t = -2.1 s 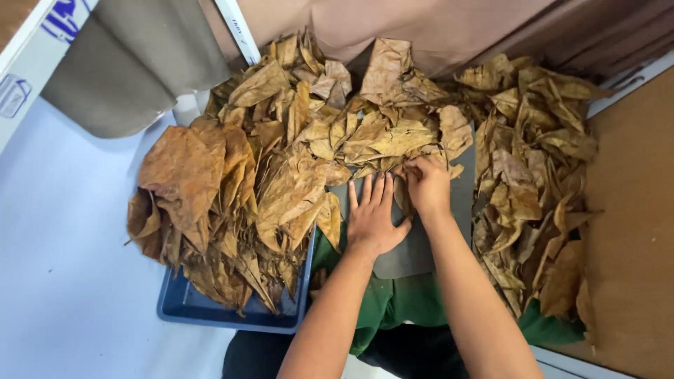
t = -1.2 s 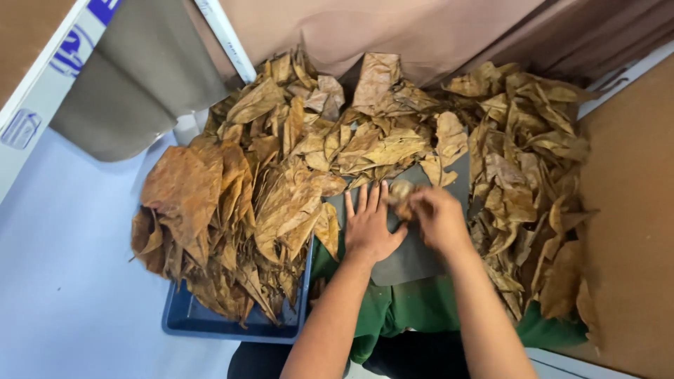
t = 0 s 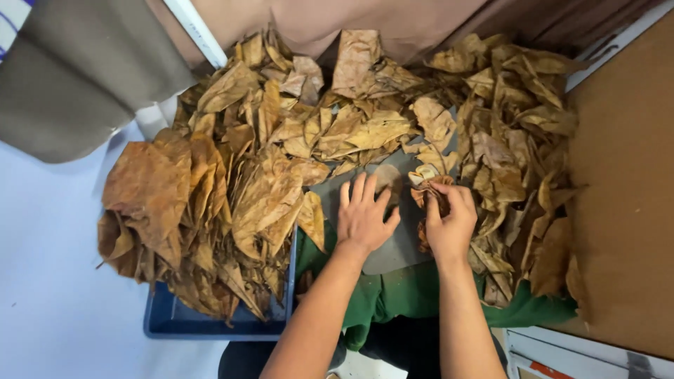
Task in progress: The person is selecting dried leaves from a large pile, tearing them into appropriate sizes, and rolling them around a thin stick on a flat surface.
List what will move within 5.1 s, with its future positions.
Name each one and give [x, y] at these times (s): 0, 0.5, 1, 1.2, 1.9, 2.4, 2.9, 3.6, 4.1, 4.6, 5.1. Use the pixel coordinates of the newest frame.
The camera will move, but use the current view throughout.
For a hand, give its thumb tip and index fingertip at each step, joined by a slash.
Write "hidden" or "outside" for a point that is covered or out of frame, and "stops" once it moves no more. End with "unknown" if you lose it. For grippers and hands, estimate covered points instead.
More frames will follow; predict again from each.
crumpled brown-stained rag: [427, 192] [430, 189] [434, 189] [423, 189] [385, 200] [384, 213] [393, 207] [394, 210] [397, 213] [387, 186] [391, 167]
rounded pale tan leaf: [388, 181] [396, 183] [405, 186] [391, 193] [380, 181] [384, 191] [384, 193] [383, 195] [383, 196] [376, 182] [382, 197]
left hand: [395, 208]/[387, 193] [403, 191]/[394, 175] [399, 185]/[411, 176] [393, 199]/[391, 186] [385, 216]/[374, 198] [390, 224]/[375, 178] [390, 223]/[377, 178] [388, 224]/[375, 179] [389, 221]/[374, 179] stops
right hand: [435, 194]/[434, 185] [438, 194]/[438, 183] [439, 192]/[440, 182] [425, 196]/[426, 186] [387, 199]/[384, 191] [387, 219]/[384, 215] [396, 211]/[395, 202] [393, 216]/[385, 214] [397, 215]/[391, 213] [395, 188]/[389, 181] [391, 171]/[384, 167]

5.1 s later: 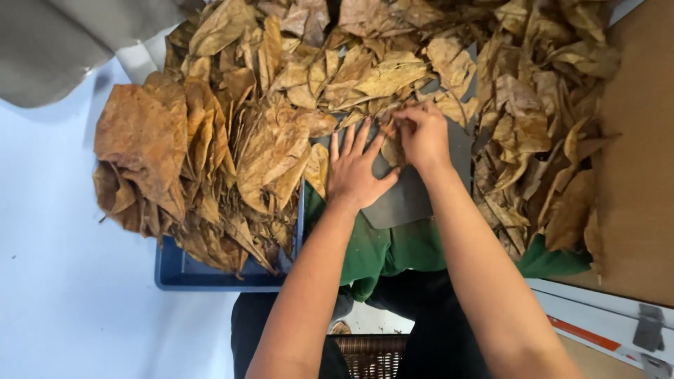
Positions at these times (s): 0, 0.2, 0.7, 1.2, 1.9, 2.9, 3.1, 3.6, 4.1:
crumpled brown-stained rag: [401, 116] [407, 165] [403, 136] [429, 156] [433, 158] [420, 152] [423, 145] [434, 150] [431, 150]
rounded pale tan leaf: [392, 148] [394, 143] [389, 147] [385, 136] [123, 116] hidden hidden hidden hidden
broad wrinkled brown leaf: [521, 111] [521, 111] [521, 111] [521, 111] [521, 111] [521, 111] [521, 111] [530, 110] [504, 147]
left hand: [401, 170]/[384, 131] [400, 170]/[384, 127] [394, 163]/[384, 132] [378, 150]/[377, 146] [107, 142]/[101, 110] unknown
right hand: [401, 121]/[394, 116] [409, 166]/[404, 160] [411, 136]/[405, 129] [438, 162]/[434, 150] [437, 158]/[436, 147] [422, 156]/[421, 147] [425, 155]/[426, 143] [424, 159]/[422, 155] [427, 154]/[426, 145]

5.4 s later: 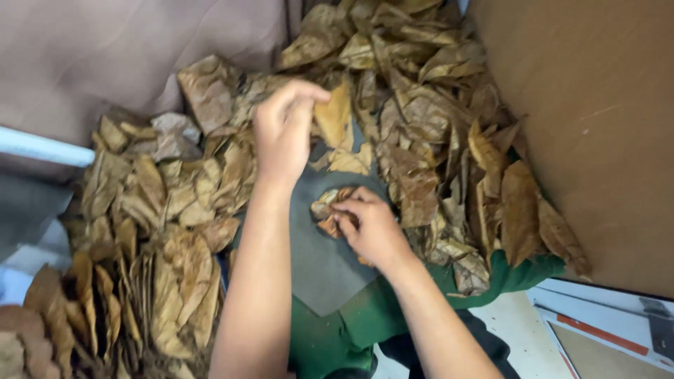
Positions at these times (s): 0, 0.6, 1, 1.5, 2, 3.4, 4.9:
crumpled brown-stained rag: [332, 211] [344, 200] [331, 239] [342, 224] [338, 222] [315, 246] [290, 199]
pointed golden leaf with stem: [334, 114] [289, 251] [305, 250] [312, 230] [309, 231] [309, 226] [299, 244]
left hand: [307, 109]/[327, 102] [276, 258]/[278, 232] [302, 246]/[309, 220] [304, 241]/[289, 220] [311, 247]/[306, 239] [330, 264]/[289, 216] [325, 268]/[279, 223]
right hand: [338, 214]/[331, 207] [355, 200]/[343, 188] [316, 249]/[318, 239] [323, 228]/[336, 224] [324, 236]/[334, 225] [323, 250]/[310, 247] [302, 205]/[291, 202]

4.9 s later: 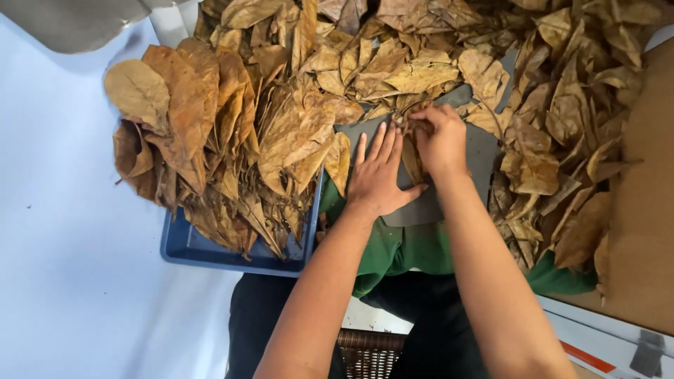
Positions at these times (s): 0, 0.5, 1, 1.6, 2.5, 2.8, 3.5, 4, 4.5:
crumpled brown-stained rag: [413, 116] [418, 113] [422, 139] [424, 161] [420, 121] [451, 150] [471, 152] [480, 151] [464, 152]
pointed golden leaf with stem: [411, 156] [409, 149] [411, 142] [416, 140] [412, 151] [417, 142] [418, 134] [420, 131] [424, 148]
left hand: [425, 186]/[401, 129] [423, 184]/[400, 127] [420, 185]/[400, 128] [421, 184]/[402, 129] [423, 182]/[401, 124] [424, 180]/[422, 133] [433, 173]/[428, 151] [438, 156]/[445, 151] [425, 178]/[418, 155]
right hand: [418, 128]/[413, 119] [416, 121]/[413, 117] [422, 141]/[417, 139] [422, 150]/[419, 148] [421, 120]/[420, 110] [449, 150]/[455, 139] [468, 151]/[476, 140] [477, 151]/[486, 140] [461, 155]/[466, 143]

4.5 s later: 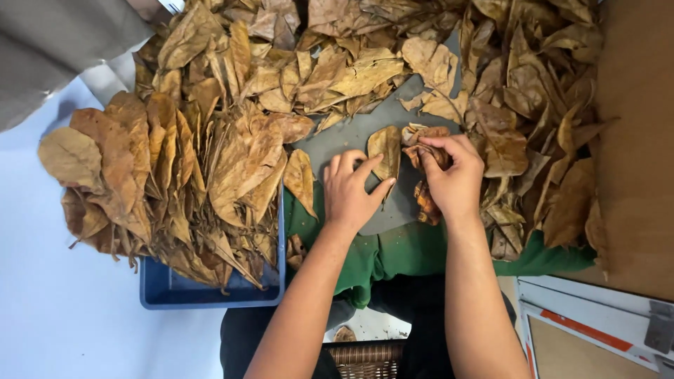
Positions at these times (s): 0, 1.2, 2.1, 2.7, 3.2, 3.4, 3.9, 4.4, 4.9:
crumpled brown-stained rag: [423, 149] [392, 139] [394, 177] [397, 174] [395, 175] [396, 135] [417, 152] [410, 157] [406, 155]
pointed golden leaf with stem: [384, 152] [377, 154] [386, 146] [384, 144] [384, 143] [379, 149] [382, 144] [371, 138] [365, 126]
left hand: [391, 183]/[380, 160] [394, 187]/[366, 137] [390, 186]/[367, 136] [394, 191]/[366, 135] [395, 189]/[366, 134] [394, 187]/[366, 135] [382, 177]/[366, 135] [372, 175]/[374, 141] [360, 160]/[362, 139]
right hand: [422, 153]/[423, 140] [389, 139]/[385, 137] [396, 176]/[390, 174] [395, 169]/[391, 168] [397, 171]/[390, 171] [392, 131]/[387, 131] [417, 156]/[412, 146] [414, 165]/[408, 152] [410, 164]/[405, 153]

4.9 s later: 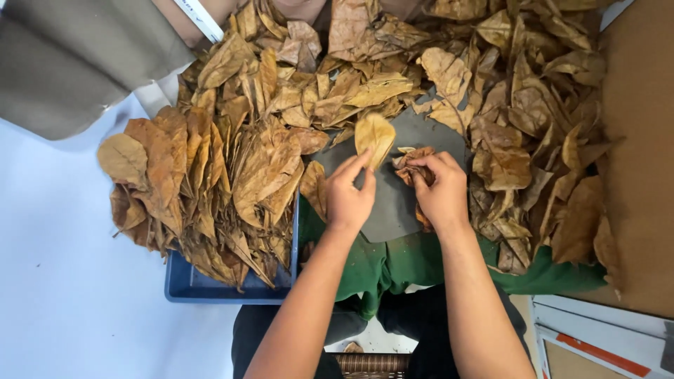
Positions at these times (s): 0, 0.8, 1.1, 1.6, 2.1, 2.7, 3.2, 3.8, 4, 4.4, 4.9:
crumpled brown-stained rag: [413, 166] [417, 165] [415, 166] [413, 162] [425, 159] [430, 174] [430, 160] [427, 157] [439, 156] [433, 156] [387, 174]
pointed golden leaf with stem: [374, 138] [134, 159] [134, 162] hidden hidden hidden hidden hidden hidden hidden hidden
small grayish-brown leaf: hidden hidden hidden hidden hidden hidden hidden [441, 91] [404, 150] [389, 173] [381, 156]
left hand: [369, 170]/[371, 150] [142, 181]/[137, 177] [136, 176]/[127, 164] [290, 87]/[292, 86] [488, 74]/[487, 71] [489, 74]/[485, 72] [531, 15]/[530, 10] [437, 72]/[440, 49] [397, 136]/[404, 127] [394, 186]/[389, 160] [395, 193]/[378, 149]
right hand: [417, 175]/[412, 165] [418, 170]/[417, 158] [415, 171]/[416, 157] [416, 169]/[414, 157] [411, 168]/[412, 158] [417, 162]/[412, 158] [417, 163]/[414, 155] [430, 159]/[427, 149] [444, 158]/[442, 144] [434, 159]/[435, 142] [391, 187]/[385, 175]

